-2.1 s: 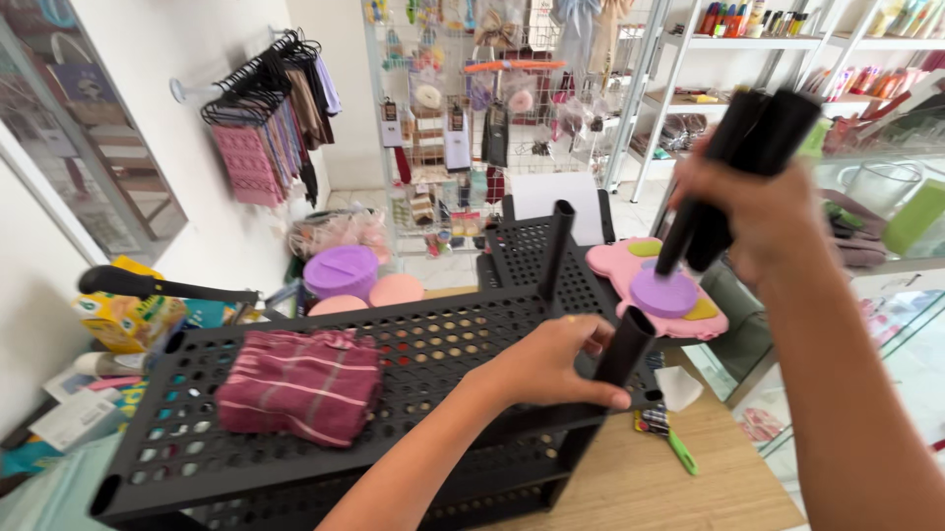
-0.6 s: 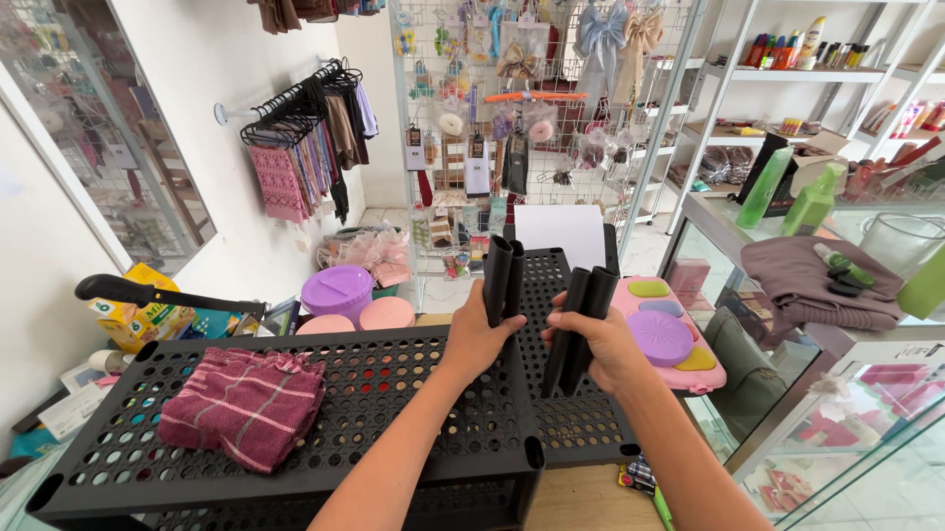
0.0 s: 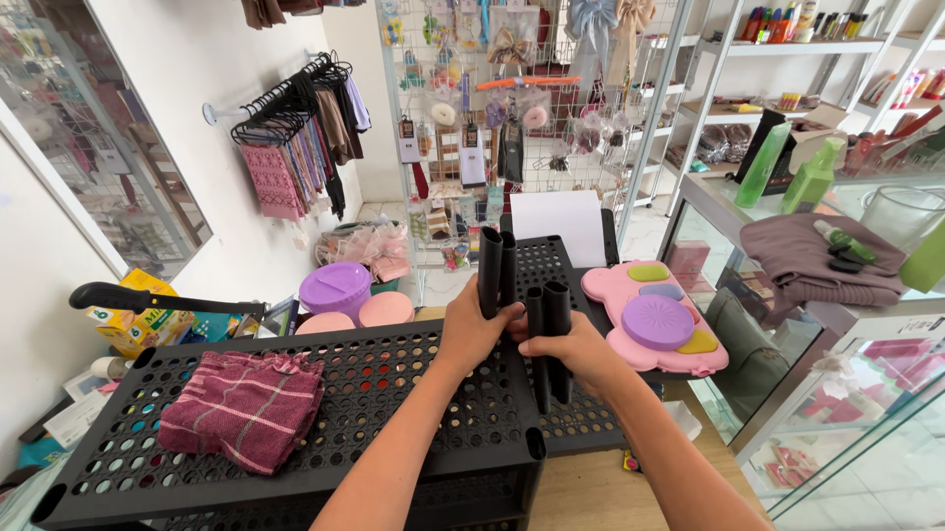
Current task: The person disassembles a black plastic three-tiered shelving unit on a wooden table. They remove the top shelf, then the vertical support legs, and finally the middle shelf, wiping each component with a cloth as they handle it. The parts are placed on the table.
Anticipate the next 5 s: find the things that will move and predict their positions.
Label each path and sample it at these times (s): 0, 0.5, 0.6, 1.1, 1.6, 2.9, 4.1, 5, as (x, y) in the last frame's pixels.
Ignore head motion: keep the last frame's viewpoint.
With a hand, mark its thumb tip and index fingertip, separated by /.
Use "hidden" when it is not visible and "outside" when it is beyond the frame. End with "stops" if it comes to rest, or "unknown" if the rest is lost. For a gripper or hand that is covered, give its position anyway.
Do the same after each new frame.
pair of black plastic tube legs: (549, 345) (579, 339) (604, 336) (750, 385) (710, 517) (660, 510) (624, 511) (624, 511)
black plastic tube leg: (489, 274) (475, 274) (486, 265) (655, 385) (621, 519) (589, 505) (579, 494) hidden
black plastic tube leg: (506, 273) (500, 270) (515, 266) (697, 395) (646, 527) (613, 521) (601, 498) hidden
small green-handled tool: (665, 493) (665, 493) (665, 493) (665, 493) (665, 493) hidden (657, 471) hidden
left hand: (521, 307)/(501, 283) (509, 273)/(511, 269) (521, 272)/(527, 264) (706, 400)/(708, 381) (651, 524)/(648, 521) (609, 523)/(568, 492) (639, 506)/(618, 473) (152, 359)/(151, 356)
right hand: (527, 347)/(516, 325) (563, 324)/(555, 306) (592, 308)/(579, 298) (730, 358)/(715, 362) (689, 502)/(683, 493) (637, 495)/(669, 484) (647, 479)/(667, 490) (250, 419)/(241, 377)

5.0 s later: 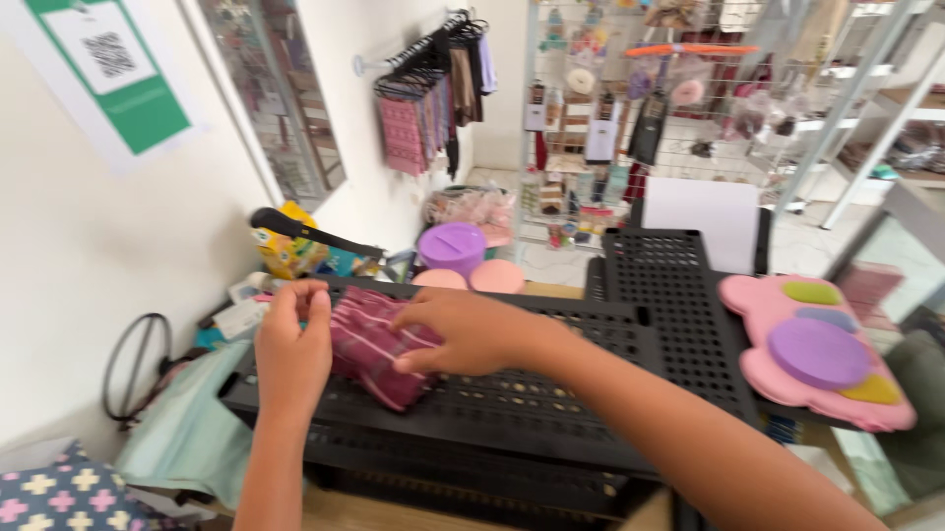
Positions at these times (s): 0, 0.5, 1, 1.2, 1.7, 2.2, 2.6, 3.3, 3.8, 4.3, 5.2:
maroon plaid cloth: (380, 347) (530, 398) (633, 318) (648, 391) (635, 330) (652, 395) (542, 307) (366, 357) (453, 349) (456, 348) (459, 342)
left hand: (322, 292)/(320, 289) (474, 315)/(465, 297) (552, 374)/(555, 328) (548, 373)/(550, 329) (553, 376)/(555, 329) (471, 373)/(460, 324) (245, 355)/(259, 346) (248, 372)/(275, 366) (265, 373)/(292, 362) (265, 383)/(292, 365) (263, 393)/(302, 361)
right hand: (403, 368)/(394, 325) (513, 437)/(493, 370) (630, 326)/(632, 286) (644, 422)/(636, 367) (629, 349)/(632, 309) (636, 417)/(637, 358) (485, 307)/(493, 268) (308, 390)/(287, 350) (377, 384)/(384, 333) stops

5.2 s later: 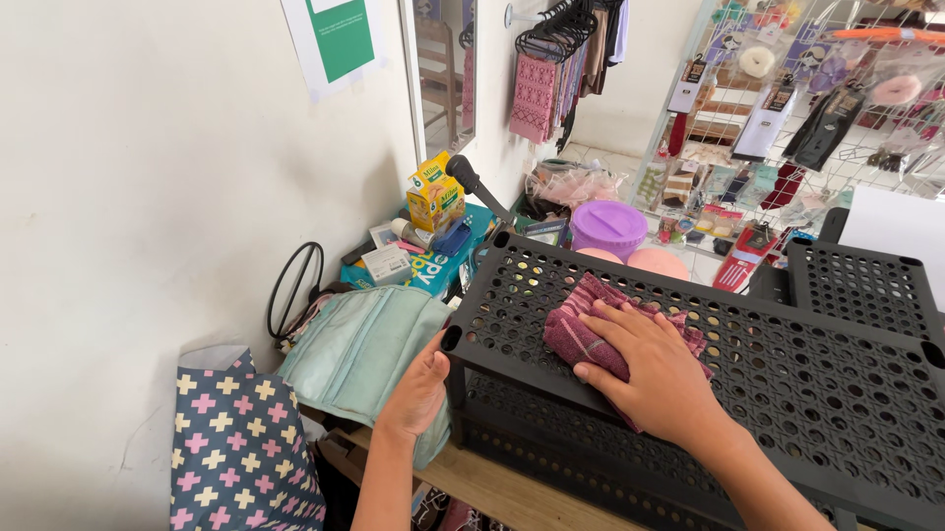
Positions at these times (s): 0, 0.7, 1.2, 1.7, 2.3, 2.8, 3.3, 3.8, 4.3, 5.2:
maroon plaid cloth: (613, 336) (610, 329) (606, 307) (610, 288) (609, 287) (645, 307) outside outside outside outside
left hand: (440, 354)/(463, 325) (416, 330)/(459, 319) (461, 250)/(484, 247) (489, 235)/(508, 240) (489, 222)/(510, 241) (500, 215)/(499, 218) (816, 306)/(785, 285) outside/(921, 345) outside outside/(934, 344)
right hand: (581, 371)/(588, 317) (579, 369)/(587, 314) (578, 337)/(582, 286) (585, 315)/(589, 269) (586, 315)/(592, 272) (624, 335)/(625, 291) outside outside outside outside

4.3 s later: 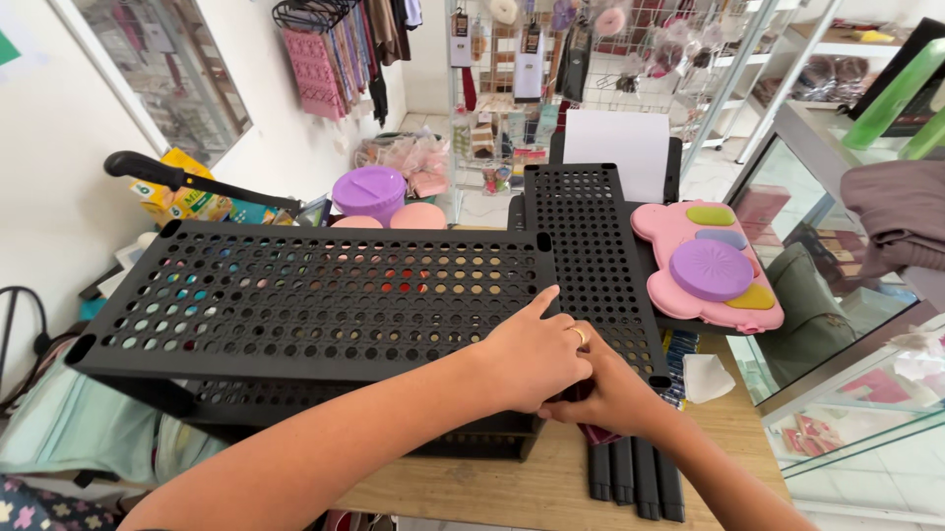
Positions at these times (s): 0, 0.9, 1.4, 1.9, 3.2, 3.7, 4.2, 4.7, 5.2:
maroon plaid cloth: (594, 416) (611, 317) (570, 319) (596, 315) (616, 331) (646, 258) (622, 178) (593, 181) (642, 154)
black perforated shelf panel: (332, 302) (332, 302) (332, 302) (327, 300) (383, 299) (377, 229) (387, 186) (374, 256) (403, 263)
left hand: (538, 410)/(565, 377) (578, 247)/(547, 226) (556, 248)/(536, 247) (558, 229)/(539, 232) (182, 247)/(172, 266) (100, 172)/(129, 204) (58, 214)/(131, 196) (158, 251)/(200, 262) (133, 259)/(205, 261)
right hand: (548, 415)/(550, 352) (580, 313)/(576, 278) (535, 283)/(548, 271) (580, 246)/(560, 277) (571, 271)/(551, 287) (604, 210)/(594, 213) (611, 203)/(603, 164) (594, 245)/(572, 206) (630, 150)/(643, 108)

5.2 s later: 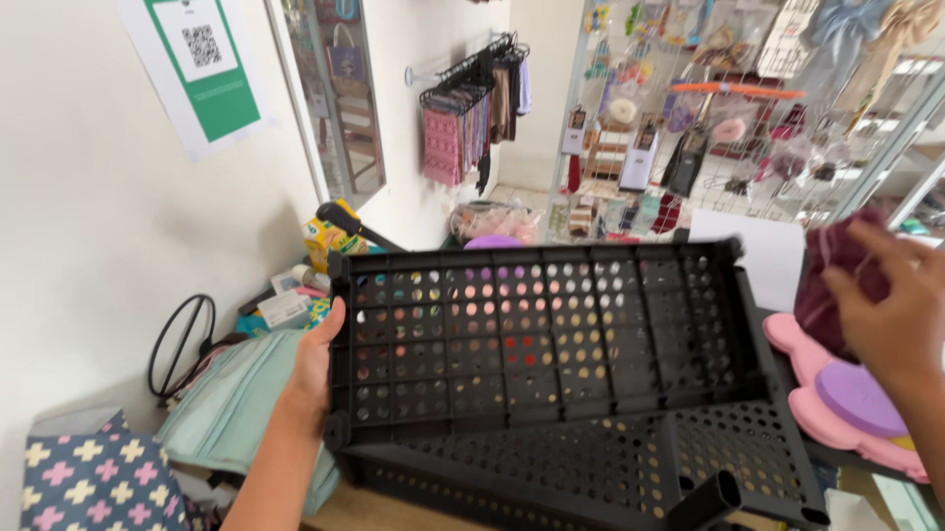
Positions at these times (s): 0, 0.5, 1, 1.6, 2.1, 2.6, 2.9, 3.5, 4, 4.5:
maroon plaid cloth: (842, 280) (484, 300) (591, 288) (387, 325) (466, 312) (412, 322) (527, 284) (530, 285) (432, 435) (393, 404)
black perforated shelf panel: (546, 339) (572, 315) (540, 346) (571, 351) (576, 361) (571, 355) (551, 351) (549, 348) (559, 318) (565, 334)
left hand: (339, 300)/(388, 309) (343, 311)/(392, 312) (338, 327)/(384, 324) (372, 338)/(400, 315) (370, 333)/(402, 318) (379, 331)/(406, 317) (365, 332)/(397, 320) (363, 334)/(400, 325) (356, 331)/(390, 319) (364, 325)/(396, 311)
right hand: (825, 273)/(849, 237) (483, 310)/(474, 270) (596, 279)/(592, 252) (370, 341)/(369, 295) (481, 323)/(459, 297) (434, 325)/(422, 305) (523, 284)/(509, 266) (527, 294)/(521, 277) (417, 460)/(388, 426) (409, 430)/(373, 398)

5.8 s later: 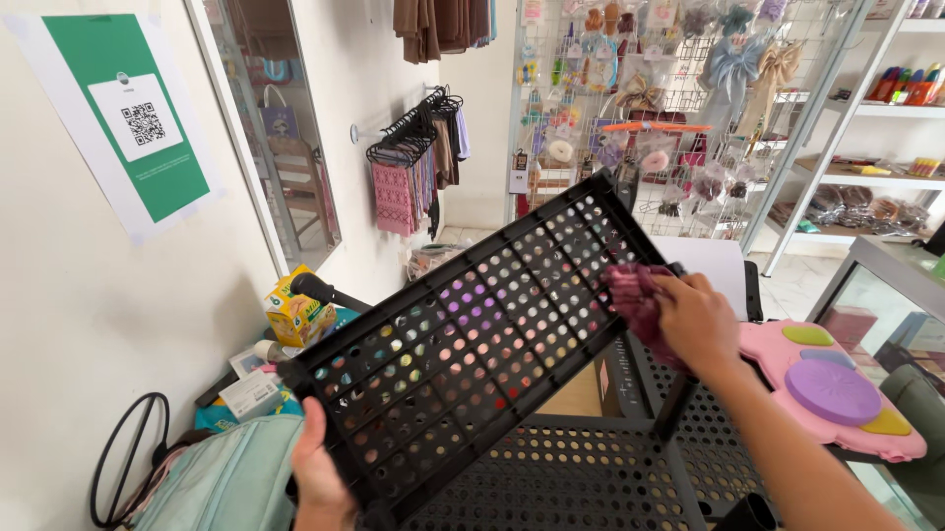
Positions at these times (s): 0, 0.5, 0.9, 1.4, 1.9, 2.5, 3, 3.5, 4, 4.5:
maroon plaid cloth: (644, 302) (451, 379) (650, 278) (413, 352) (457, 325) (652, 252) (737, 306) (788, 328) (777, 338) (807, 319)
black perforated shelf panel: (480, 351) (554, 353) (538, 370) (566, 379) (563, 379) (494, 361) (487, 351) (576, 352) (542, 350) (575, 351)
left hand: (306, 402)/(349, 375) (372, 382)/(417, 377) (359, 391)/(407, 381) (369, 392)/(399, 371) (372, 398)/(409, 378) (300, 392)/(344, 365) (299, 370)/(339, 351) (362, 430)/(392, 364) (319, 326)/(306, 289) (336, 356)/(357, 328)
right hand: (657, 293)/(644, 278) (460, 413)/(425, 402) (668, 261)/(654, 244) (393, 376)/(405, 331) (465, 361)/(433, 336) (663, 265)/(661, 236) (751, 291)/(731, 281) (839, 274)/(760, 298) (789, 330)/(767, 321) (809, 340)/(791, 289)

